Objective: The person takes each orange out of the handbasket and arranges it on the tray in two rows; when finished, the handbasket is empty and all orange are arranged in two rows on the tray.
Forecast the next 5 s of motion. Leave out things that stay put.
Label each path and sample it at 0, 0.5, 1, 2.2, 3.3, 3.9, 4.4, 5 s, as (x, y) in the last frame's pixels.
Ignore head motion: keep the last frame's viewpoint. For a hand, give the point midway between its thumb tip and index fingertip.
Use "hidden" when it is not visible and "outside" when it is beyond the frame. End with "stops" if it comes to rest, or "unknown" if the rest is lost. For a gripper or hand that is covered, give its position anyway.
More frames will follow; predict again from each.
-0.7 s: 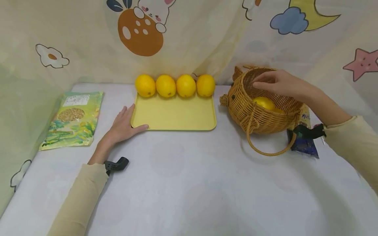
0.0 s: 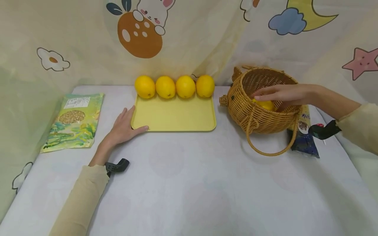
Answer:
orange: (264, 105) (265, 105) (265, 106) (224, 67) (150, 89) (146, 90) (140, 91) (143, 96)
right hand: (257, 97) (257, 98) (254, 100) (217, 59) (142, 88) (137, 83) (134, 88) (136, 89)

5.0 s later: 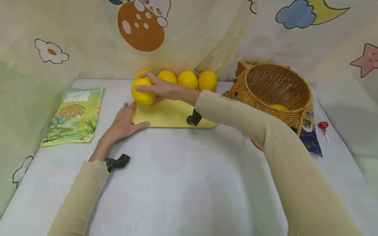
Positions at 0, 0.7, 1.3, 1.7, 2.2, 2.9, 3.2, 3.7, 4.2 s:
orange: (144, 91) (141, 98) (146, 99) stops
right hand: (137, 84) (142, 91) (186, 63) (248, 61) (252, 79) (244, 91) stops

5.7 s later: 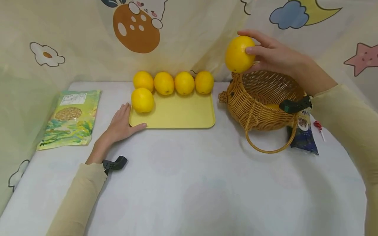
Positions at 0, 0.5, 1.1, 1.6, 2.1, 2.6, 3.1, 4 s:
orange: (240, 54) (201, 64) (169, 94) (163, 100) (159, 100) stops
right hand: (244, 42) (199, 54) (164, 86) (158, 93) (157, 92) (188, 72) (232, 70) unknown

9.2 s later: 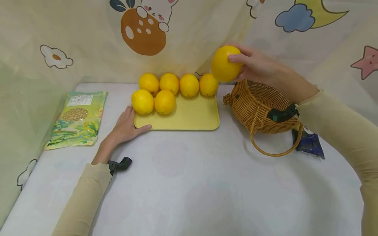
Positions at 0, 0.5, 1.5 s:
orange: (227, 64) (214, 72) hidden
right hand: (226, 52) (214, 56) unknown

